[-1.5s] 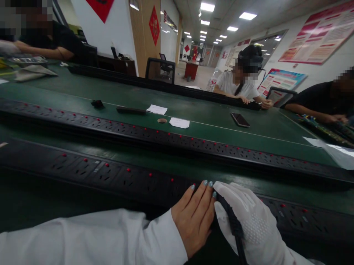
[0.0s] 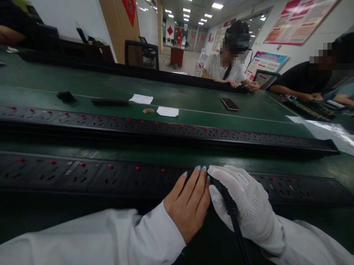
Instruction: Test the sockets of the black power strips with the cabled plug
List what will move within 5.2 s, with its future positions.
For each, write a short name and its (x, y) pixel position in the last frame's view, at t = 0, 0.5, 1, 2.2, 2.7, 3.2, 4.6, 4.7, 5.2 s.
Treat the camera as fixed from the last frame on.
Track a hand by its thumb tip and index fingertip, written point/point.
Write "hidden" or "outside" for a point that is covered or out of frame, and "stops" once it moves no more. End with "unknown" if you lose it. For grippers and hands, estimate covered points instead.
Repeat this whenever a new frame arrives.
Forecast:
left hand: (208, 201)/(209, 183) (207, 201)/(209, 181) (207, 202)/(209, 180) (208, 201)/(213, 180) (207, 200)/(213, 179) (207, 200)/(213, 180) (193, 225)/(203, 214) (194, 228)/(201, 213) (192, 226)/(200, 213)
right hand: (215, 190)/(213, 171) (220, 195)/(214, 171) (223, 198)/(214, 172) (222, 197)/(214, 171) (222, 196)/(215, 170) (223, 197)/(215, 170) (216, 189)/(212, 170) (214, 186)/(211, 171) (209, 181)/(209, 178)

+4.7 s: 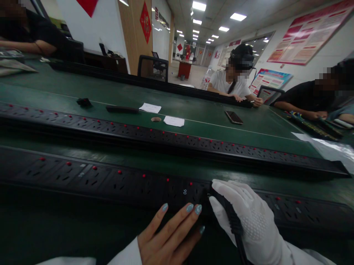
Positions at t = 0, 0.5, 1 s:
black plug with cable: (228, 210) (230, 212) (244, 219)
long black power strip: (167, 191) (167, 192) (177, 198)
left hand: (195, 245)/(203, 229) (194, 243)/(202, 230) (199, 249)/(211, 240)
right hand: (217, 201)/(215, 185) (214, 196)/(213, 192) (227, 202)/(227, 196)

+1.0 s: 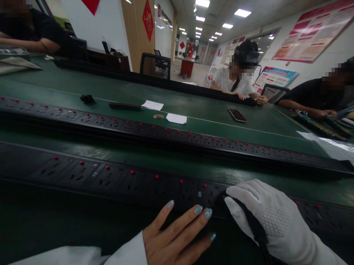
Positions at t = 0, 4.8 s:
black plug with cable: (248, 216) (220, 205)
long black power strip: (180, 194) (158, 189)
left hand: (202, 244)/(214, 236) (200, 225)/(207, 225)
right hand: (231, 198)/(230, 193) (204, 185)/(209, 188)

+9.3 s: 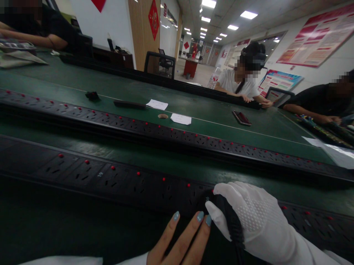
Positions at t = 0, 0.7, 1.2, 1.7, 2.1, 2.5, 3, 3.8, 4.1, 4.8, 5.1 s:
black plug with cable: (228, 212) (227, 212) (227, 215) (230, 222) (232, 227) (233, 229) (236, 230) (269, 247) (268, 245) (266, 239) (267, 239)
long black power strip: (164, 193) (163, 193) (163, 193) (163, 193) (163, 192) (163, 193) (163, 192) (209, 207) stops
left hand: (197, 237)/(207, 227) (196, 237)/(207, 228) (197, 237)/(207, 229) (194, 235)/(205, 229) (195, 235)/(205, 229) (197, 237)/(207, 229) (197, 249)/(205, 244) outside/(223, 258) (209, 262)/(220, 254) (209, 258)/(220, 246) (203, 247)/(217, 237)
right hand: (214, 201)/(217, 193) (213, 200)/(218, 199) (213, 202)/(212, 200) (216, 204)/(209, 200) (219, 206)/(208, 202) (217, 211)/(202, 196) (217, 220)/(208, 221) (250, 224)/(235, 215) (247, 219)/(235, 206) stops

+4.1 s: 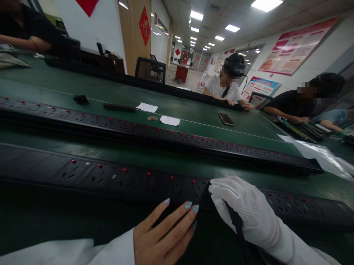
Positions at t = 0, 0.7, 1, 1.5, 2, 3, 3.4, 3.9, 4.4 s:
left hand: (188, 235)/(197, 227) (186, 229)/(197, 220) (183, 222)/(194, 214) (186, 225)/(196, 215) (182, 227)/(193, 209) (180, 221)/(192, 208) stops

